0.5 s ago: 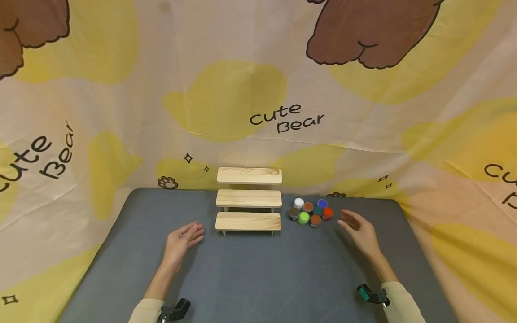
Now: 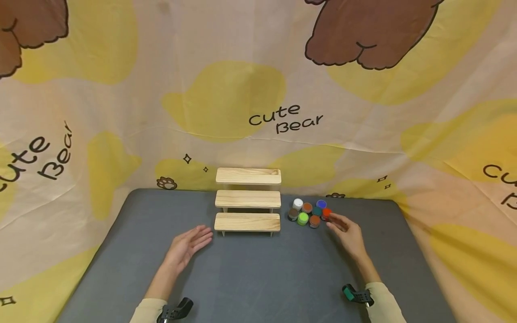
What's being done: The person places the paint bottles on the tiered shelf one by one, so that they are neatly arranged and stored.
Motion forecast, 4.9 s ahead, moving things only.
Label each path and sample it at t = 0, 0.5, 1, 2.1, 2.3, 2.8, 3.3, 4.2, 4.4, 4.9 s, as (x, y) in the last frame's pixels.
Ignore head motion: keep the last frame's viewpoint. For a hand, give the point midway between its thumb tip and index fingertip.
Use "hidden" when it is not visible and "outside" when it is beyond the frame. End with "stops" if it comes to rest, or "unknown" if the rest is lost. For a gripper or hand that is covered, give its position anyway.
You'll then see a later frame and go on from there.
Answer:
reddish-brown paint bottle: (314, 222) (314, 222) (314, 222) (312, 225) (313, 225) (314, 222) (317, 217) (311, 206) (309, 203) (303, 197)
left hand: (199, 227) (205, 225) (211, 226) stops
right hand: (326, 219) (318, 219) (314, 220) (309, 225) (309, 224) (311, 221) (314, 216) (309, 205) (306, 201) (300, 195)

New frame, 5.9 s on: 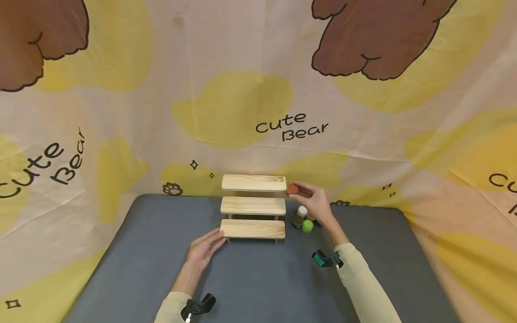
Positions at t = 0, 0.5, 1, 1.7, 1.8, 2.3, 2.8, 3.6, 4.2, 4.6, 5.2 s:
reddish-brown paint bottle: (292, 190) (274, 185) (266, 182) (244, 177) (241, 177) (234, 177) stops
right hand: (290, 189) (270, 184) (261, 181) (239, 176) (236, 176) (228, 176) (231, 174) (251, 178) (271, 191) (287, 203) (304, 219)

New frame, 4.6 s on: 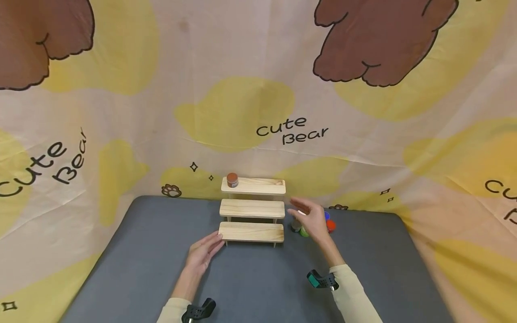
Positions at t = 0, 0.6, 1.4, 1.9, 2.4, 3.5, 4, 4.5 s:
lime green paint bottle: (304, 232) (304, 232) (306, 230) (306, 229) (307, 230) (306, 217) (301, 210) (300, 202)
right hand: (287, 206) (303, 222) (306, 230) (303, 229) (302, 229) (303, 216) (299, 208) (298, 200)

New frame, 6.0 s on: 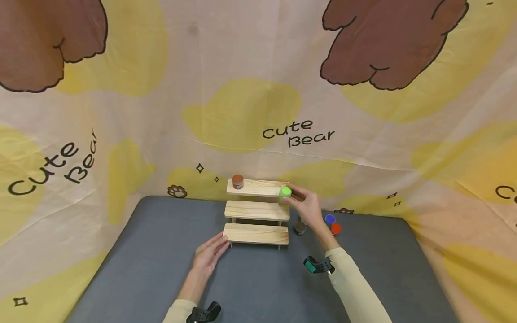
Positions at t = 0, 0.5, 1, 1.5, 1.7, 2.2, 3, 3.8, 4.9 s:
lime green paint bottle: (285, 193) (275, 190) (265, 185) stops
right hand: (283, 192) (272, 187) (262, 183) (257, 182) (258, 182) (269, 183) (292, 196) (301, 222) (296, 228)

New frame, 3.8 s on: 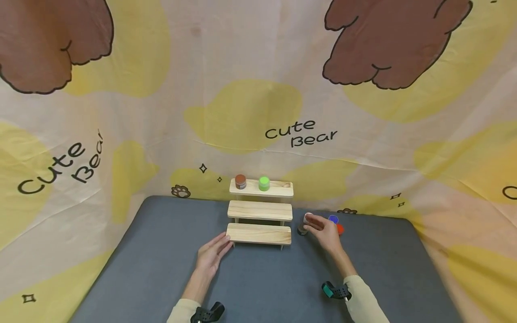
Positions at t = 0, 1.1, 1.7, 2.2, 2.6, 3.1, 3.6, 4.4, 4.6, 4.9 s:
dark brown paint bottle: (302, 230) (303, 229) (306, 229) (311, 220) (314, 207) (311, 202) (305, 192) (294, 185) (291, 185) (287, 184)
right hand: (303, 222) (299, 228) (303, 229) (309, 219) (311, 206) (308, 201) (302, 191) (291, 184) (288, 183) (283, 182)

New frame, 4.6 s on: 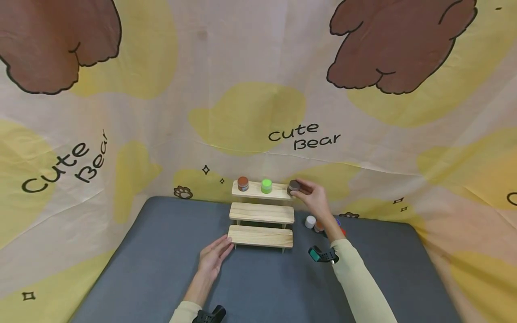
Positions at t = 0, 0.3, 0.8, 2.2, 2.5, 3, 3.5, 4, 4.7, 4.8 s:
right hand: (290, 186) (285, 185) (284, 185) (316, 198) (324, 205) (337, 219) (341, 229) stops

